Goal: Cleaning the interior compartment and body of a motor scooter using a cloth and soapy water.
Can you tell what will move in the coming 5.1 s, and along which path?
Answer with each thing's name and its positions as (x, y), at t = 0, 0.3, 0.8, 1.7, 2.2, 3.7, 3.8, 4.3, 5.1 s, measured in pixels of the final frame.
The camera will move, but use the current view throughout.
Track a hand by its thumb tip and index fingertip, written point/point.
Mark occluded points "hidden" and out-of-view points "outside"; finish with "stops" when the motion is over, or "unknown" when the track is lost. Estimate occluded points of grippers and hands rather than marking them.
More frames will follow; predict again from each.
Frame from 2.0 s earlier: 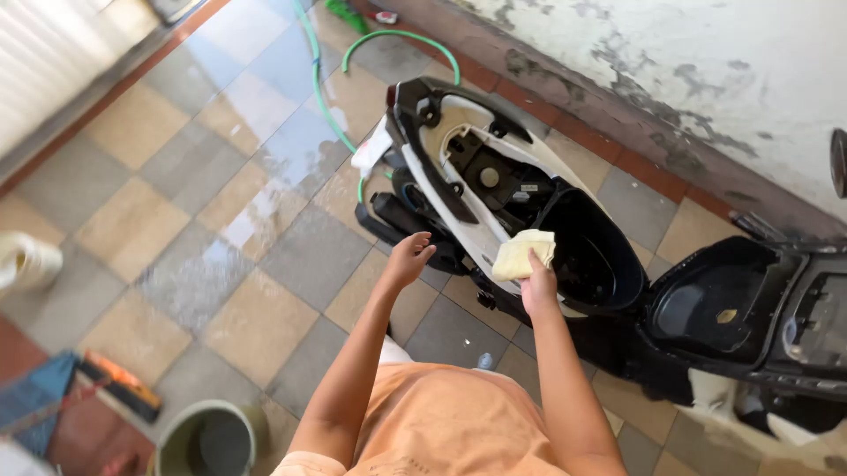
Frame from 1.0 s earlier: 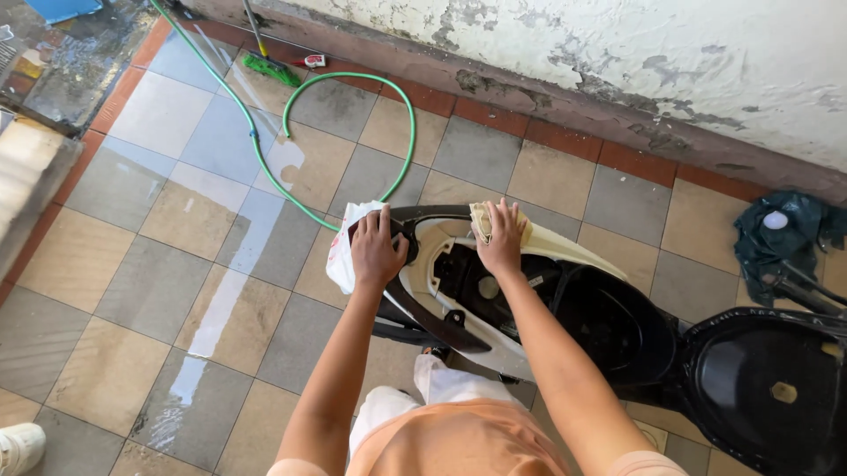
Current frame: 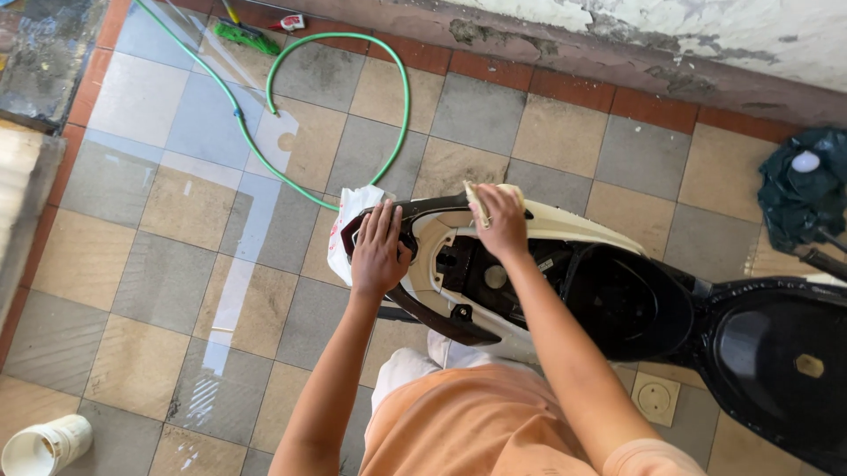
pale yellow cloth: (490, 201) (509, 204) (465, 205) (456, 253) (563, 328) (621, 293) (621, 293) (576, 313) (630, 412)
left hand: (400, 244)/(396, 206) (399, 242)/(396, 207) (396, 242)/(395, 206) (395, 236)/(392, 203) (438, 253)/(451, 231) (587, 290)/(586, 275) (586, 290)/(586, 273) (582, 288)/(586, 273) (629, 440)/(633, 400)
right hand: (473, 206)/(476, 188) (484, 201)/(490, 188) (445, 223)/(447, 195) (470, 270)/(466, 234) (559, 340)/(564, 335) (591, 309)/(614, 277) (587, 307)/(613, 275) (578, 321)/(575, 317) (659, 453)/(660, 417)

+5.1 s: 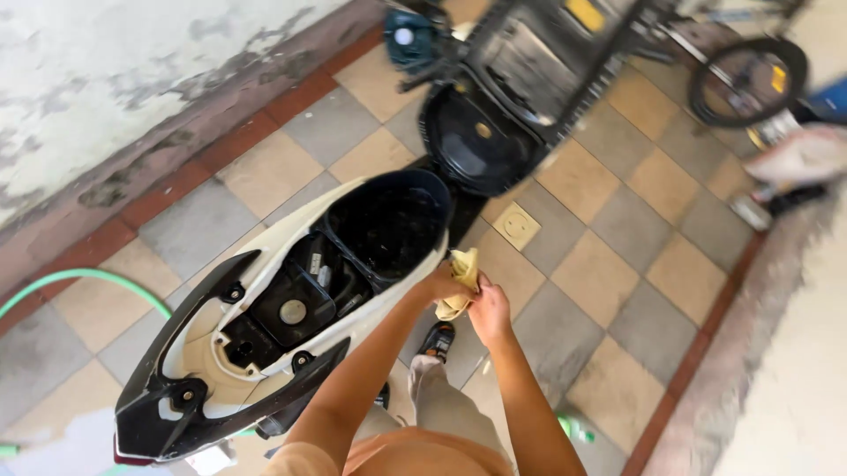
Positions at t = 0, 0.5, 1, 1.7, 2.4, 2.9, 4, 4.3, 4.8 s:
pale yellow cloth: (459, 282) (520, 381) (579, 431) (602, 434) (625, 455) (617, 475) outside outside outside
left hand: (477, 296)/(462, 270) (532, 386)/(532, 387) (570, 408)/(577, 401) (588, 426)/(603, 415) (601, 447)/(604, 441) (611, 461)/(617, 459) outside outside outside
right hand: (488, 282)/(469, 263) (546, 391)/(566, 369) (580, 451)/(584, 449) (581, 446)/(582, 443) (611, 466)/(624, 466) outside/(598, 472) outside outside outside

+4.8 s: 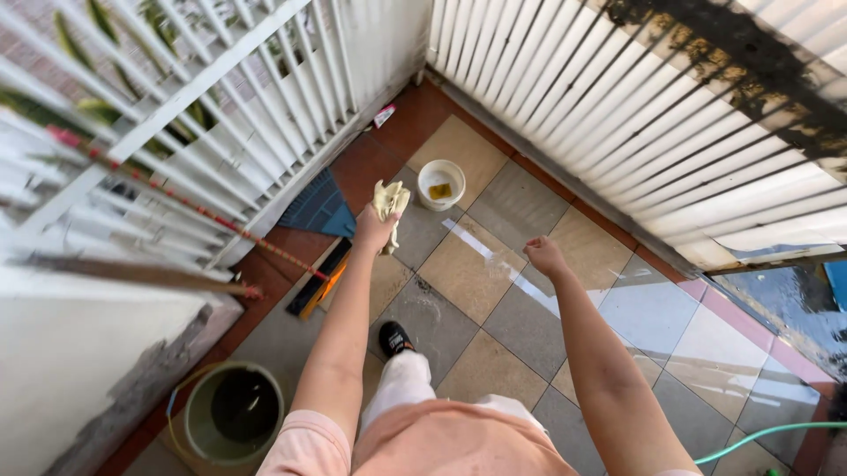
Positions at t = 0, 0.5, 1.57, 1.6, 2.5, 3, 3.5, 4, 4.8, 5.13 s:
pale yellow cloth: (389, 205) (424, 180) (477, 161) (477, 162) (465, 137) (387, 178) (234, 232) (272, 421) outside outside
small white plastic bucket: (441, 184) (441, 184) (528, 170) (529, 172) (469, 166) (370, 188) (300, 233) (284, 304) (298, 468) outside
dark yellow sponge: (439, 190) (439, 190) (439, 190) (439, 190) (475, 174) (396, 185) (261, 240) (266, 408) outside outside
left hand: (401, 214)/(379, 207) (435, 186)/(423, 183) (484, 163)/(480, 163) (483, 164)/(480, 165) (469, 146)/(462, 141) (383, 189)/(379, 177) (262, 233)/(231, 237) (269, 396)/(264, 405) outside outside
right hand: (525, 245)/(530, 242) (537, 207)/(540, 209) (531, 180)/(536, 183) (531, 181)/(533, 184) (493, 162)/(494, 160) (405, 165)/(403, 161) (317, 208)/(316, 204) (293, 263)/(295, 259) (295, 443)/(288, 435) outside

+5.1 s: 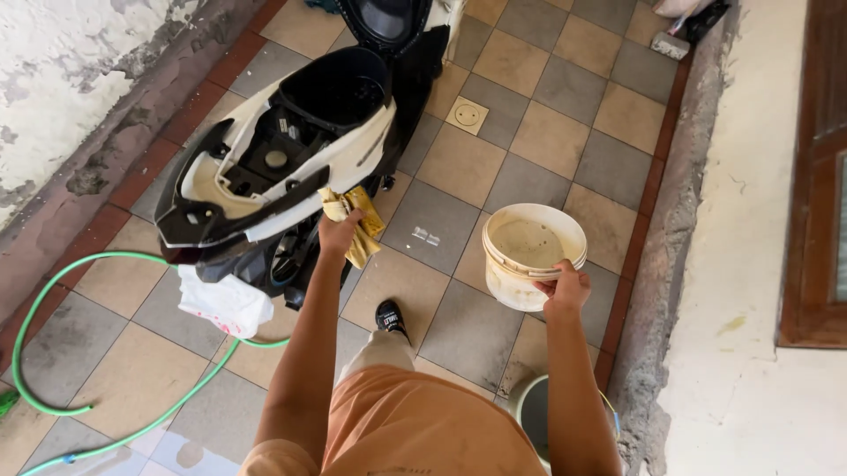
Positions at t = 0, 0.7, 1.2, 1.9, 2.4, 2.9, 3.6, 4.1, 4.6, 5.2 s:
pale yellow cloth: (344, 218) (363, 162) (375, 145) (370, 144) (312, 170) (290, 164) (298, 138) (290, 137) (268, 158) (199, 238)
small white plastic bucket: (533, 257) (481, 138) (487, 64) (492, 44) (425, 92) (352, 107) (353, 100) (346, 97) (324, 66) (220, 116)
dark yellow sponge: (364, 212) (381, 150) (391, 132) (385, 132) (330, 154) (305, 147) (314, 130) (305, 127) (282, 144) (205, 212)
left hand: (362, 211)/(352, 206) (378, 152)/(369, 152) (387, 133)/(375, 138) (383, 132)/(371, 138) (327, 156)/(315, 161) (302, 151)/(292, 155) (311, 129)/(301, 135) (302, 126)/(291, 133) (281, 146)/(265, 153) (207, 216)/(195, 224)
right hand: (560, 259)/(566, 264) (490, 111)/(501, 118) (457, 64)/(477, 62) (460, 76)/(470, 63) (441, 84)/(453, 89) (393, 88)/(388, 95) (350, 94)/(372, 82) (346, 94)/(361, 84) (340, 95)/(336, 91) (275, 130)/(270, 123)

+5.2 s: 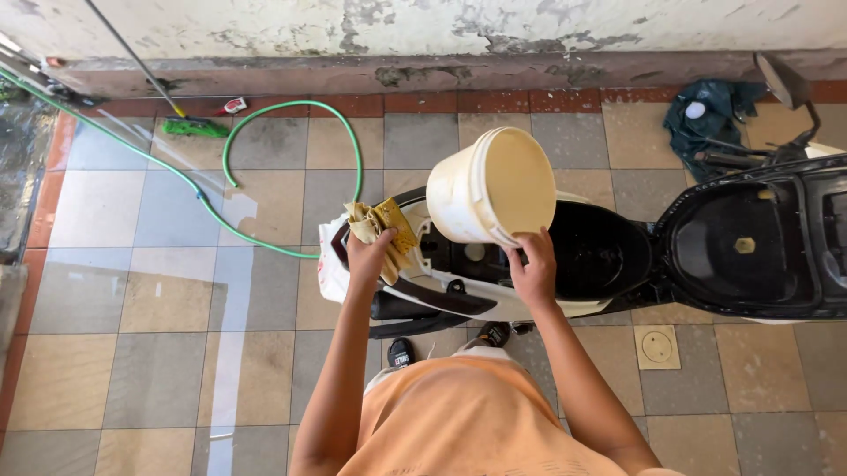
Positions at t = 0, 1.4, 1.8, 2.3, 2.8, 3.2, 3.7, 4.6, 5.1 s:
pale yellow cloth: (369, 235) (490, 403) (477, 420) (479, 396) (506, 406) (508, 411) (502, 428) (506, 470) outside
small white plastic bucket: (491, 188) outside outside outside outside (525, 473) (504, 449) stops
dark yellow sponge: (394, 226) (500, 379) (478, 394) (475, 381) (504, 394) (504, 401) (488, 418) (499, 443) (499, 443)
left hand: (392, 230)/(381, 220) (507, 423)/(505, 402) (490, 439)/(488, 418) (489, 412)/(486, 395) (515, 419)/(516, 405) (517, 424)/(517, 412) (506, 443)/(509, 432) outside/(512, 471) outside
right hand: (506, 247)/(511, 241) outside outside outside outside (504, 472)/(507, 472) (498, 467)/(498, 463) outside outside

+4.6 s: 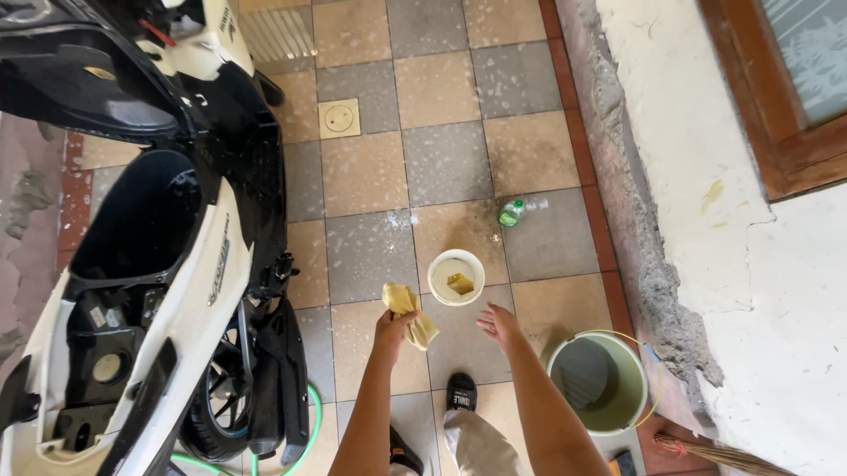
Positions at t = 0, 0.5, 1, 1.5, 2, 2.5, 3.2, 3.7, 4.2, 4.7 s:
pale yellow cloth: (408, 313) (398, 333) (271, 393) (203, 345) (159, 340) (162, 306) (188, 295) (177, 338) (126, 334) (90, 359)
left hand: (415, 311)/(412, 304) (395, 344)/(402, 322) (302, 410)/(297, 390) (195, 359)/(190, 350) (155, 339)/(137, 330) (199, 311)/(193, 321) (156, 306)/(146, 313) (95, 445)/(38, 460) (72, 465)/outside outside
right hand: (491, 302)/(487, 303) (466, 349)/(461, 321) (283, 414)/(232, 389) (208, 364)/(217, 354) (162, 365)/(169, 357) (140, 325)/(97, 314) (189, 326)/(198, 322) (148, 344)/(167, 338) (122, 340)/(108, 324) (119, 354)/(91, 350)

